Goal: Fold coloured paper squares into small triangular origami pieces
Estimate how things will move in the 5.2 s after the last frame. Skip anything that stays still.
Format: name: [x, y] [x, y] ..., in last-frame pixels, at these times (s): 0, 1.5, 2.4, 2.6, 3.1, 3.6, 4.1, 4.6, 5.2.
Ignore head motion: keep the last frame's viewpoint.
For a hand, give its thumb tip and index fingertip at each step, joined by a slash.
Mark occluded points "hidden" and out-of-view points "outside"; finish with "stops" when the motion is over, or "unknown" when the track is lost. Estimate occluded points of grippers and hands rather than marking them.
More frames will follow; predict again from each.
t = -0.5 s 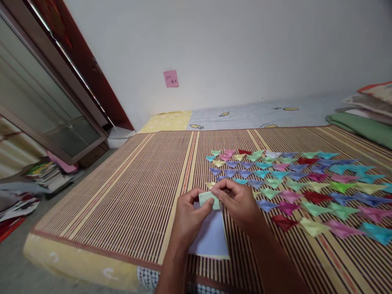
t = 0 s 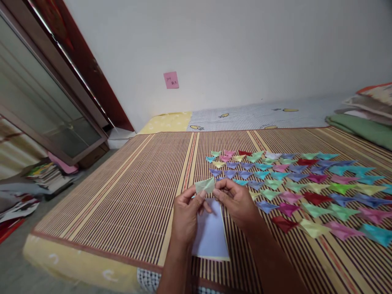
pale green origami paper: [205, 186] [205, 189] [209, 189] [209, 189] [211, 190] [214, 190] [214, 189] [216, 195] [204, 192]
left hand: [208, 191]/[210, 189] [202, 194]/[204, 201] [204, 192]/[207, 185] [203, 192]/[207, 185] [204, 192]/[209, 185] [218, 194]/[212, 187] [210, 188]/[214, 189] [213, 192]/[215, 192] [202, 189]/[202, 193]
right hand: [212, 190]/[215, 194] [211, 191]/[212, 197] [214, 189]/[217, 196] [214, 189]/[217, 196] [214, 188]/[219, 195] [219, 185]/[219, 188] [220, 184]/[220, 188] [216, 187]/[219, 191] [209, 197]/[212, 202]

